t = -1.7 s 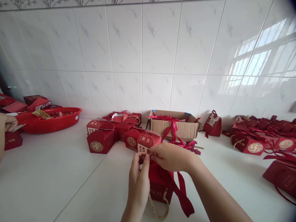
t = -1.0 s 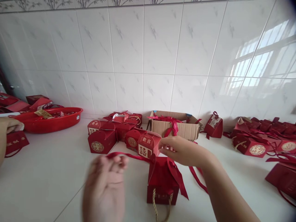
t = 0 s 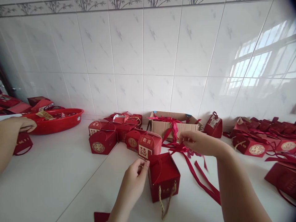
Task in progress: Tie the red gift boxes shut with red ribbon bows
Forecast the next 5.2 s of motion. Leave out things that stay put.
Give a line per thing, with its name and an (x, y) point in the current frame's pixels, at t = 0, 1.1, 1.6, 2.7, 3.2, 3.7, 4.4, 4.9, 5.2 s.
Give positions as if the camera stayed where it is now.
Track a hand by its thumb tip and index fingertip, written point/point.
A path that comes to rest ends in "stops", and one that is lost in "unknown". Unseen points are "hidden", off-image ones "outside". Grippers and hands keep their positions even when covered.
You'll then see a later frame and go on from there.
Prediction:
red satin ribbon: (162, 158) (151, 165) (155, 169) (157, 176) (172, 167) (170, 168) (169, 139) (176, 130) (171, 127)
left hand: (150, 160)/(148, 171) (116, 168)/(119, 179) (123, 179)/(119, 171) (125, 180)/(129, 163) unknown
right hand: (187, 144)/(184, 147) (182, 138)/(178, 133) (180, 170)/(174, 160) (173, 163)/(169, 159) (177, 159)/(173, 157) (182, 154)/(179, 151) (175, 129)/(172, 132) (173, 120)/(174, 129) (172, 120)/(172, 127)

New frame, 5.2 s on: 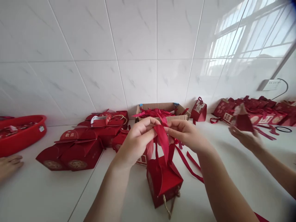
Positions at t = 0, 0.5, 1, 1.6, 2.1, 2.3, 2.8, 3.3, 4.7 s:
red satin ribbon: (163, 139) (160, 131) (169, 141) (181, 141) (168, 151) (165, 155) (163, 154) (167, 156) (161, 160)
left hand: (162, 128)/(161, 130) (157, 126)/(160, 138) (166, 128)/(157, 145) (153, 125)/(151, 134) (149, 124)/(148, 130) (146, 120)/(147, 126) (133, 120)/(137, 130) (141, 122)/(144, 127) (162, 134)/(160, 145)
right hand: (164, 129)/(164, 135) (164, 133)/(159, 133) (167, 132)/(167, 139) (190, 118)/(182, 121) (191, 121)/(178, 124) (191, 120)/(181, 118) (187, 119)/(182, 125) (196, 116)/(193, 119) (162, 137)/(162, 145)

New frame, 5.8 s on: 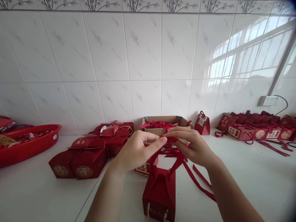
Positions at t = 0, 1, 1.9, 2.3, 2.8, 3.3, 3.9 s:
red gift box with gold rope handle: (160, 195) (160, 195) (166, 196) (167, 194) (167, 202) outside outside
red satin ribbon: (169, 154) (194, 192) outside outside hidden hidden hidden
right hand: (173, 139)/(162, 138) (227, 173)/(218, 173) (173, 172)/(179, 183) (185, 172)/(195, 183) (187, 177)/(185, 184) (170, 191)/(170, 199) (175, 214)/(176, 208)

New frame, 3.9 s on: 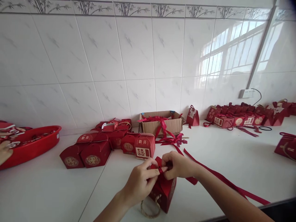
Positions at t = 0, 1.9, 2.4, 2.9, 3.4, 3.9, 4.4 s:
red gift box with gold rope handle: (163, 188) (161, 185) (158, 180) (234, 132) stops
red satin ribbon: (161, 170) (152, 168) (148, 164) (240, 125) stops
light red gift box with cream label: (145, 146) (145, 146) (145, 146) (145, 146) (143, 146) (147, 148) (155, 148)
left hand: (157, 172)/(167, 170) (151, 160)/(149, 163) (149, 162)/(147, 163) (149, 161)/(147, 163) (147, 161)/(147, 162) (140, 154)/(138, 152) (145, 161)/(143, 153)
right hand: (167, 176)/(168, 172) (180, 204)/(171, 163) (178, 199)/(163, 158) (217, 146)/(222, 142) (217, 152)/(213, 147) (217, 152)/(213, 148) (211, 148)/(208, 149)

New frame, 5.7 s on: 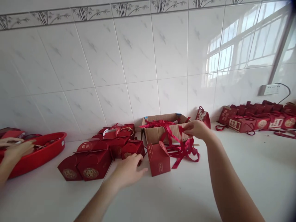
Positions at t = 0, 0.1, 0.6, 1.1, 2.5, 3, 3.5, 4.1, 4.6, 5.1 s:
light red gift box with cream label: (159, 159) (159, 159) (159, 159) (159, 163) (156, 172) (156, 171) (156, 172) (155, 171) (155, 172) (159, 168)
red satin ribbon: (184, 148) (185, 145) (178, 143) (180, 153) (179, 161) (175, 166) (173, 168) (174, 163) (172, 146) (171, 153)
left hand: (145, 167)/(143, 163) (143, 162)/(140, 156) (144, 139)/(140, 136) (161, 162)/(159, 154) (159, 163)/(160, 156) (156, 155)/(157, 155) (161, 158)/(157, 155) (155, 144)/(153, 146) (148, 163)/(148, 157) (147, 152)/(150, 147)
right hand: (182, 129)/(185, 129) (184, 127)/(186, 127) (183, 125)/(181, 120) (174, 135)/(176, 140) (170, 152)/(169, 155) (165, 155)/(164, 155) (167, 158)/(166, 154) (160, 146)/(162, 149) (190, 120)/(188, 127) (160, 143)/(166, 148)

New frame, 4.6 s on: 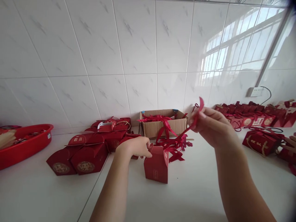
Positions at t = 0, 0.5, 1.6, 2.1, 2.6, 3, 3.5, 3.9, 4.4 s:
light red gift box with cream label: (156, 165) (159, 161) (161, 163) (161, 163) (161, 164) (160, 163) (161, 163) (160, 159) (158, 161)
red satin ribbon: (179, 138) (174, 146) (174, 158) (173, 158) (174, 159) (154, 142) (151, 138) (148, 134) (145, 136)
left hand: (149, 157)/(149, 151) (147, 146)/(150, 141) (146, 149)/(152, 141) (147, 150)/(151, 142) unknown
right hand: (199, 113)/(196, 121) (163, 136)/(169, 141) (158, 146)/(165, 148) (156, 145)/(162, 150) (155, 146)/(157, 151) (166, 144)/(165, 144) (176, 171)/(175, 159) (174, 166)/(172, 153) (174, 145)/(178, 145)

